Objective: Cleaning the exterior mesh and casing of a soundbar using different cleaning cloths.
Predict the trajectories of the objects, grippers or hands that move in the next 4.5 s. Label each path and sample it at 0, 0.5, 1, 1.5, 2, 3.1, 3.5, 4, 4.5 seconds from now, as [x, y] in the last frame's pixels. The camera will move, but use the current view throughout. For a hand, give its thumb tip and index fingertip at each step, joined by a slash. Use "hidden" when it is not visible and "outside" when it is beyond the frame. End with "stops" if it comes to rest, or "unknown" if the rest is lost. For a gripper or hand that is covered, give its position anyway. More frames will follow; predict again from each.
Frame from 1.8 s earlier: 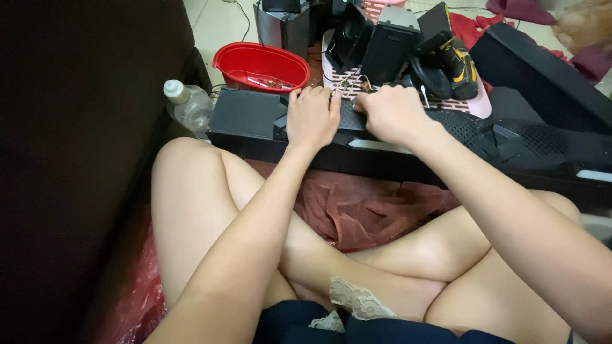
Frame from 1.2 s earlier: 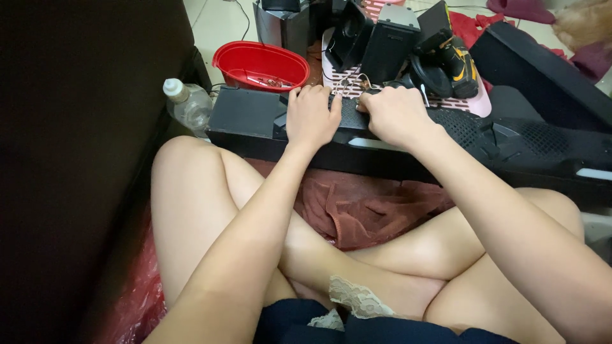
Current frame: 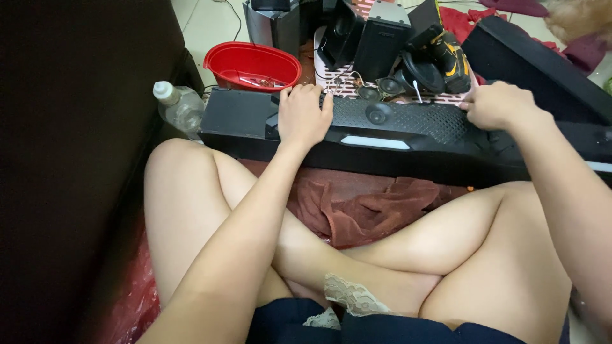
brown cleaning cloth: [363, 207] [363, 207] [363, 207] [363, 207] [363, 207] [398, 178] [349, 112] [334, 123] [329, 128]
left hand: [328, 94]/[319, 94] [329, 95]/[321, 93] [331, 94]/[321, 91] [331, 94]/[322, 91] [332, 94]/[323, 92] [353, 205]/[356, 188] [305, 69]/[275, 42] [337, 83]/[318, 82] [320, 88]/[318, 86]
right hand: [465, 104]/[463, 104] [485, 114]/[488, 112] [472, 112]/[471, 114] [485, 128]/[485, 131] [411, 89]/[419, 111] [442, 137]/[430, 133] [391, 58]/[399, 32] [353, 88]/[359, 94] [333, 112]/[352, 95]

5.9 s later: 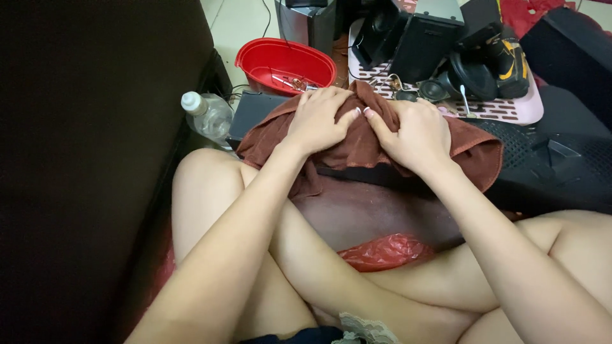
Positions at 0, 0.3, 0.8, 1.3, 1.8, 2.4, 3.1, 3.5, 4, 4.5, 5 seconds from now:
left hand: [356, 113]/[351, 95] [359, 118]/[352, 97] [360, 109]/[354, 97] [361, 105]/[358, 100] [354, 99]/[350, 96] [345, 91]/[344, 97] [340, 89]/[334, 85] [331, 97]/[336, 90] [333, 98]/[325, 90] [333, 97]/[328, 95] [333, 100]/[329, 100]
right hand: [371, 118]/[385, 115] [377, 116]/[386, 113] [378, 116]/[386, 116] [380, 118]/[389, 115] [385, 117]/[393, 103] [378, 130]/[383, 109] [379, 127]/[379, 109] [361, 96]/[372, 98] [391, 128]/[386, 103] [356, 107]/[360, 104] [391, 133]/[387, 107]

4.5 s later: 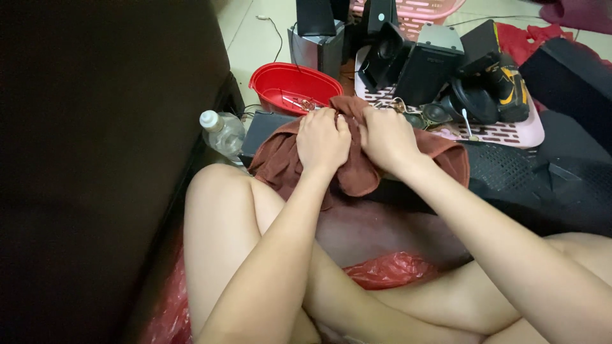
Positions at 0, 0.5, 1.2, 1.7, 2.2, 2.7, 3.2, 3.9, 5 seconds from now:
brown cleaning cloth: [357, 156] [368, 165] [387, 175] [438, 175] outside outside [523, 167] [525, 182] [604, 117]
left hand: [341, 118]/[336, 116] [341, 120]/[337, 120] [385, 143]/[372, 128] [437, 127]/[433, 125] [437, 103]/[433, 98] [410, 122]/[390, 124] [401, 120]/[389, 125] [397, 123]/[387, 126] [396, 126]/[388, 126]
right hand: [363, 127]/[366, 124] [397, 152]/[392, 128] [406, 142]/[401, 127] [476, 120]/[490, 91] outside [519, 158]/[532, 136] [442, 130]/[455, 112] [448, 138]/[471, 119] [601, 120]/[597, 68]

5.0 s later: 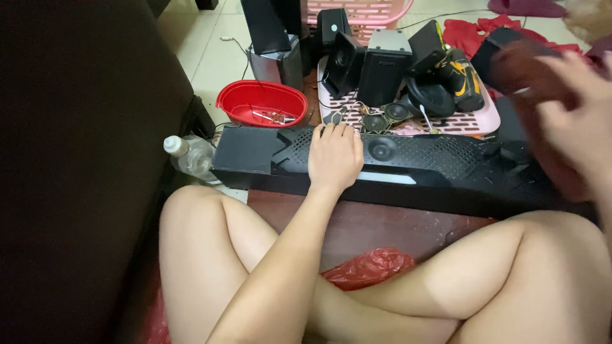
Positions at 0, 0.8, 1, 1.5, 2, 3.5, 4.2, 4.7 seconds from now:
brown cleaning cloth: [540, 105] [445, 154] [458, 157] [454, 165] [445, 169] [533, 146] [521, 171] outside
right hand: [539, 107]/[526, 62] [423, 183]/[416, 134] [399, 162]/[392, 127] [411, 173]/[400, 138] [405, 183]/[392, 144] [523, 149]/[528, 125] [469, 160]/[475, 124] [602, 141]/[602, 125]

